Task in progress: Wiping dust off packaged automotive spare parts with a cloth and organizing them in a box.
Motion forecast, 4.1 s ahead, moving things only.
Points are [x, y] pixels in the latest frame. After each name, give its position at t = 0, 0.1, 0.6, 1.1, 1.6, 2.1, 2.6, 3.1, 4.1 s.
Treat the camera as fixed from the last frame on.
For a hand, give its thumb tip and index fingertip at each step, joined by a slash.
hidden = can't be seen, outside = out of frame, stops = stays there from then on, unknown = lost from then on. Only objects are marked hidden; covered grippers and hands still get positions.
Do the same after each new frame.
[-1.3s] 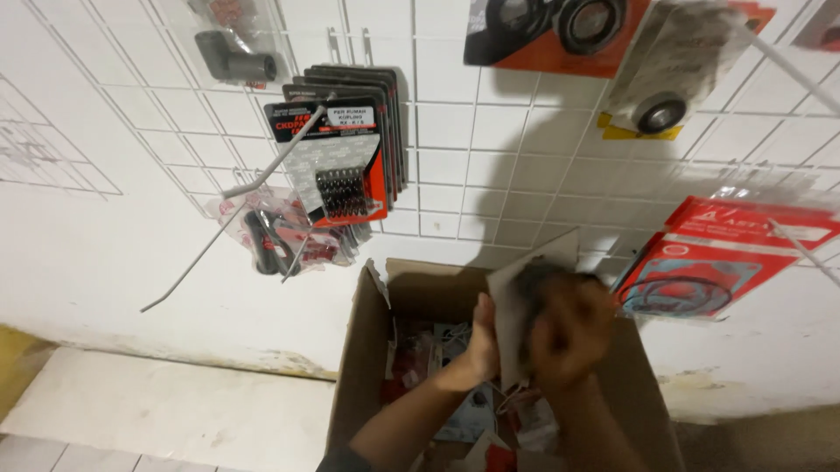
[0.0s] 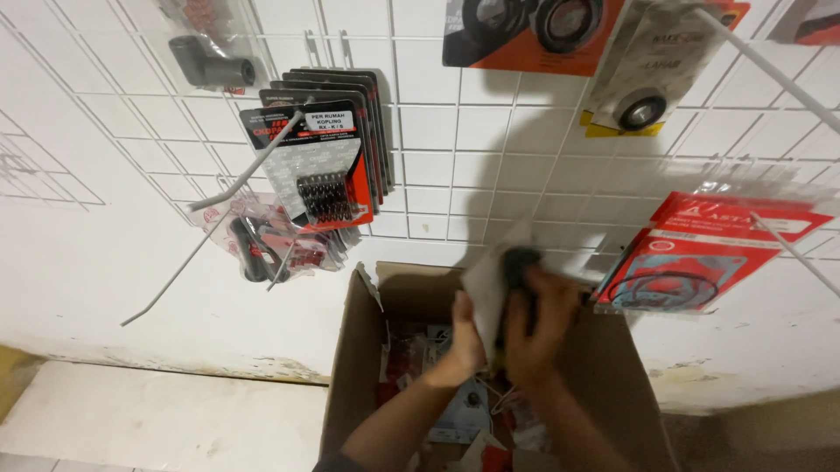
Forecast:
carded pack of oil seals: [496, 295] [494, 281] [496, 279] [507, 274] [493, 284] [460, 264] [497, 275] [511, 308] [538, 281]
dark gray wiping cloth: [518, 282] [488, 302] [483, 298] [488, 287] [521, 260] [502, 288] [493, 294] [541, 257] [579, 277]
left hand: [459, 266]/[498, 250] [462, 295]/[474, 270] [455, 292]/[495, 281] [473, 288]/[491, 265] [459, 281]/[488, 263] [410, 257]/[456, 227] [460, 278]/[493, 265] [488, 283]/[526, 262] [515, 277]/[523, 260]
right hand: [517, 294]/[525, 272] [490, 318]/[494, 294] [485, 323]/[489, 295] [490, 305]/[494, 278] [513, 280]/[520, 255] [494, 317]/[493, 290] [495, 316]/[499, 290] [528, 289]/[544, 252] [578, 295]/[594, 255]

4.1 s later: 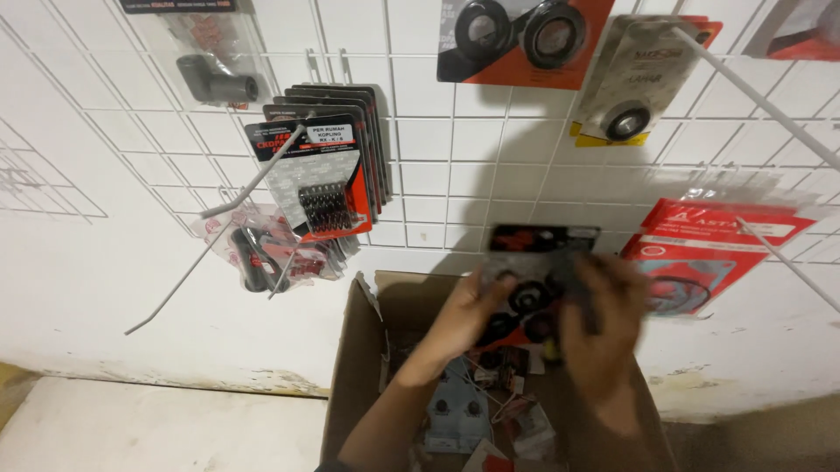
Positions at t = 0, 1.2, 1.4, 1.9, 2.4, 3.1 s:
carded pack of oil seals: [532, 288] [534, 292] [527, 285] [508, 269] [488, 254] [521, 276]
dark gray wiping cloth: [571, 285] [557, 279] [529, 291] [504, 299] [511, 304] [534, 295]
left hand: [509, 284]/[517, 269] [512, 284]/[521, 279] [496, 272]/[504, 267] [473, 262]/[482, 273] [453, 257]/[473, 241] [481, 271]/[490, 282]
right hand: [570, 302]/[585, 263] [558, 303]/[548, 274] [524, 318]/[508, 301] [493, 330]/[480, 315] [506, 329]/[493, 305] [523, 315]/[524, 289]

